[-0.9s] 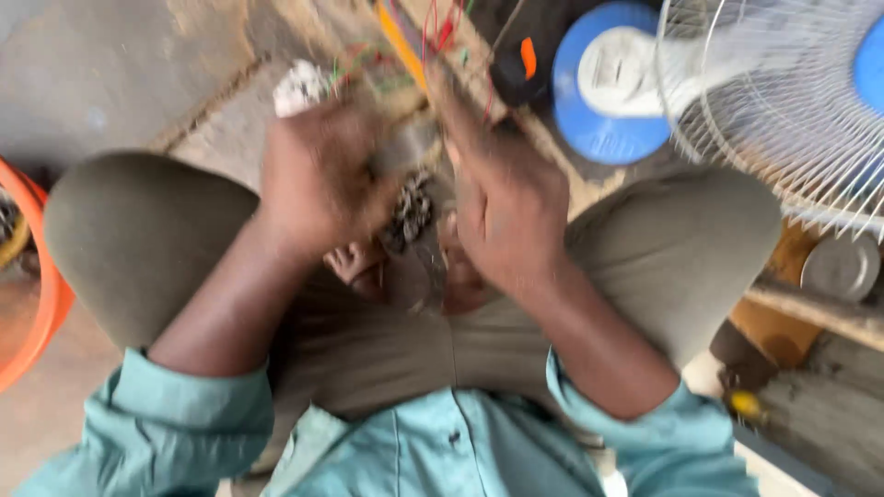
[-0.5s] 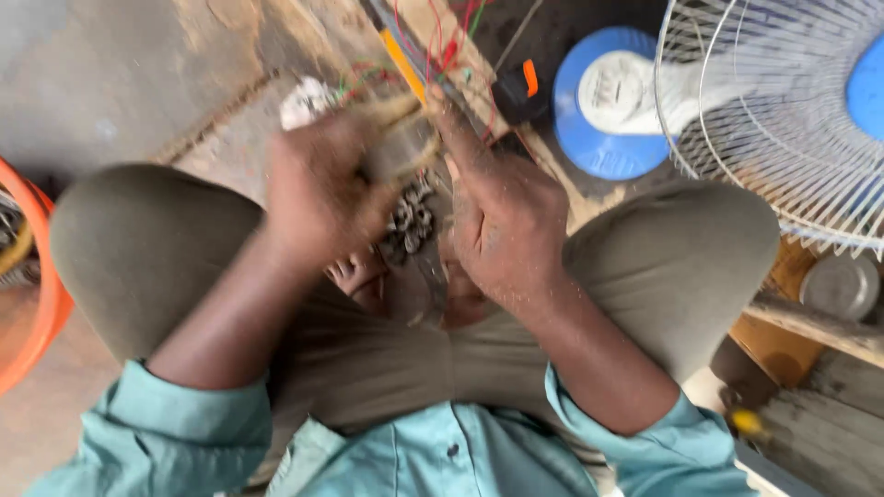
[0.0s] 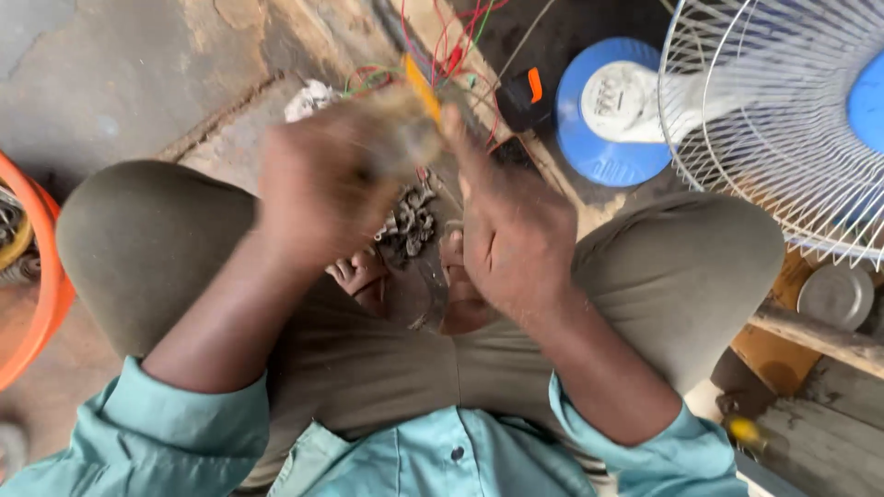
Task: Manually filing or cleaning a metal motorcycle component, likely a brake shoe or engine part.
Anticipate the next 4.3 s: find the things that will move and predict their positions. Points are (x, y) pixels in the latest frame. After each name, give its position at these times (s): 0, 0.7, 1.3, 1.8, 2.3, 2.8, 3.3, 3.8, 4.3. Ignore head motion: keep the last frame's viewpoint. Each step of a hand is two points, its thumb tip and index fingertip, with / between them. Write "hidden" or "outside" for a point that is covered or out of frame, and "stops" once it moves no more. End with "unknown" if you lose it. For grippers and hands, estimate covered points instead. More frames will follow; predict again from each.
curved metal brake shoe: (406, 138) (399, 132) (378, 114) (397, 130) (411, 145) (399, 132) (355, 87) (393, 137) (410, 156)
orange hacksaw blade: (423, 90) (424, 87) (423, 97) (424, 85) (428, 76) (423, 80) (420, 97) (430, 107) (461, 97)
left hand: (419, 147)/(398, 83) (388, 149)/(390, 91) (388, 144)/(394, 63) (402, 146)/(389, 85) (398, 156)/(402, 93) (397, 148)/(403, 79) (392, 115)/(368, 76) (429, 157)/(414, 91) (406, 174)/(421, 107)
right hand: (471, 186)/(460, 121) (471, 175)/(463, 106) (475, 176)/(463, 119) (471, 170)/(465, 110) (470, 172)/(462, 104) (466, 180)/(462, 110) (467, 195)/(460, 125) (472, 173)/(460, 110) (504, 174)/(500, 121)

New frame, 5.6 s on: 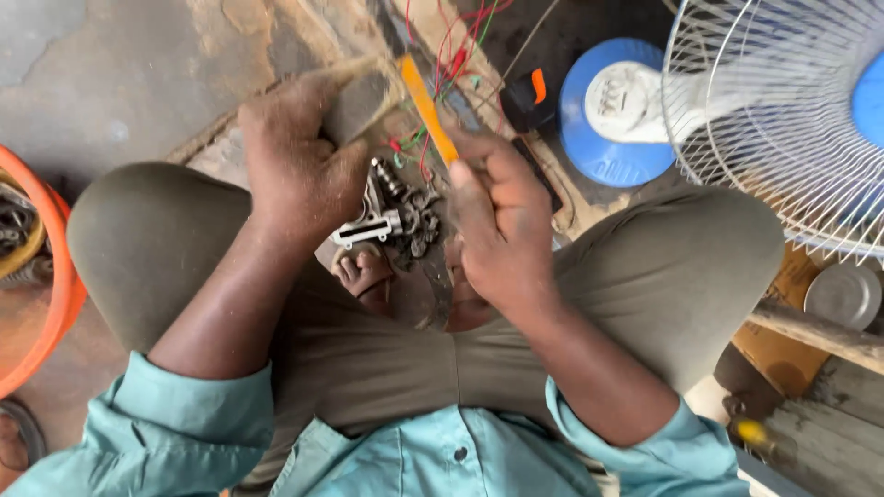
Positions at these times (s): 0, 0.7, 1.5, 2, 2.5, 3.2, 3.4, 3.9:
curved metal brake shoe: (359, 105) (383, 133) (396, 136) (380, 136) (390, 136) (386, 123) (386, 122) (395, 121)
left hand: (401, 112)/(372, 63) (417, 149)/(401, 111) (421, 153)/(407, 98) (422, 158)/(404, 87) (398, 157)/(396, 86) (392, 147)/(389, 80) (400, 141)/(392, 80) (392, 139)/(395, 73)
right hand: (457, 164)/(445, 130) (464, 165)/(458, 117) (465, 166)/(455, 112) (471, 173)/(467, 116) (457, 212)/(450, 131) (455, 184)/(450, 122) (466, 191)/(453, 119) (467, 180)/(462, 114)

